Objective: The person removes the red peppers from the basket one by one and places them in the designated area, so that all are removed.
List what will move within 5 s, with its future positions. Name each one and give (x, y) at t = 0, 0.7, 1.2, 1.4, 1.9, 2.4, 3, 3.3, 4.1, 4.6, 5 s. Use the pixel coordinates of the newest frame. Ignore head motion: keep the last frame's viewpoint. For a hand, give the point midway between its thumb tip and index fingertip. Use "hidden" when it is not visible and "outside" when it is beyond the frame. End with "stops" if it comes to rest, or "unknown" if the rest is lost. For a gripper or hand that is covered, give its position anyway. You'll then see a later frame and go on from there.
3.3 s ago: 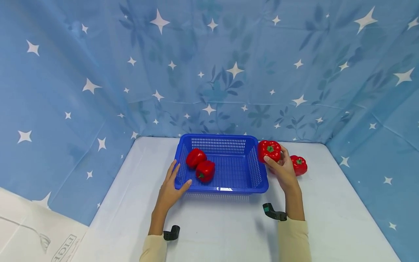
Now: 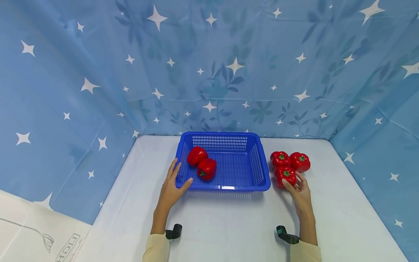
right hand: (294, 175) (295, 176) (302, 174) (307, 172) (309, 156) (282, 138) (250, 134) (239, 136) (218, 154) (212, 160) (210, 163)

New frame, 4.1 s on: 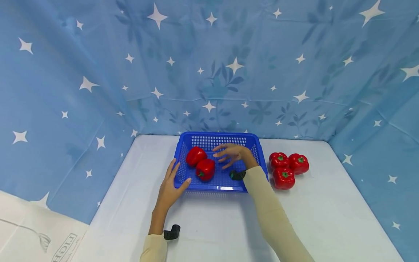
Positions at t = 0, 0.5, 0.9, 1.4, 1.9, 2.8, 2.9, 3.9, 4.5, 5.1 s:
red bell pepper: (206, 170) (206, 170) (205, 170) (205, 170) (205, 170) (206, 169) (206, 169) (210, 164) (216, 158) (223, 149)
right hand: (217, 154) (211, 160) (209, 163) (206, 166) (205, 166) (206, 166) (207, 167) (213, 160) (216, 156) (227, 147)

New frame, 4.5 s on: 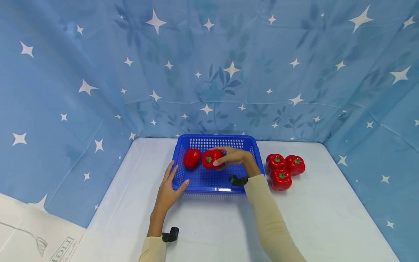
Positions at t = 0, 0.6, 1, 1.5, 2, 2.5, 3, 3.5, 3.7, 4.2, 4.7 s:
red bell pepper: (213, 159) (221, 150) (227, 148) (242, 144) (275, 144) (298, 154) (310, 173) (304, 181) stops
right hand: (214, 158) (225, 148) (231, 145) (247, 142) (281, 141) (306, 151) (318, 170) (312, 179) stops

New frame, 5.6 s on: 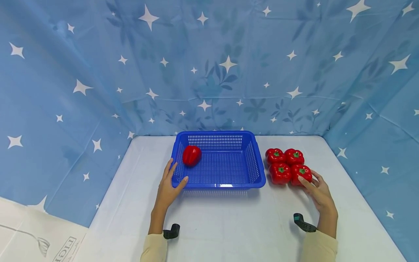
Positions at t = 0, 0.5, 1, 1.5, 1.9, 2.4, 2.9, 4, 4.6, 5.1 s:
right hand: (310, 174) (309, 174) (310, 174) (311, 173) (324, 170) (331, 157) (294, 144) (230, 135) (211, 139) (203, 146)

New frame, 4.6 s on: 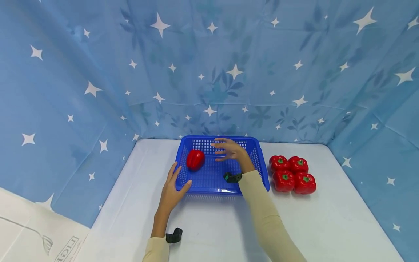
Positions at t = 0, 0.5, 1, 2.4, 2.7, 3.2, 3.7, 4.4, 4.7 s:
red bell pepper: (195, 160) (195, 160) (195, 160) (197, 157) (199, 156) (203, 151) (208, 146) (217, 143) (222, 144)
right hand: (216, 143) (207, 150) (203, 154) (203, 155) (202, 153) (205, 148) (211, 144) (220, 137) (225, 138)

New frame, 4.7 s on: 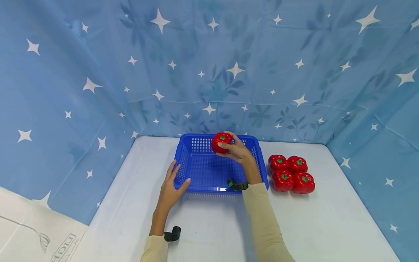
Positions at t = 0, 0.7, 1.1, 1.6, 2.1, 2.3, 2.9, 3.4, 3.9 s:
red bell pepper: (222, 143) (238, 149) (252, 154) (282, 169) (297, 185) (295, 195) (290, 200) stops
right hand: (225, 137) (241, 144) (256, 149) (291, 166) (306, 186) (304, 194) (298, 199) stops

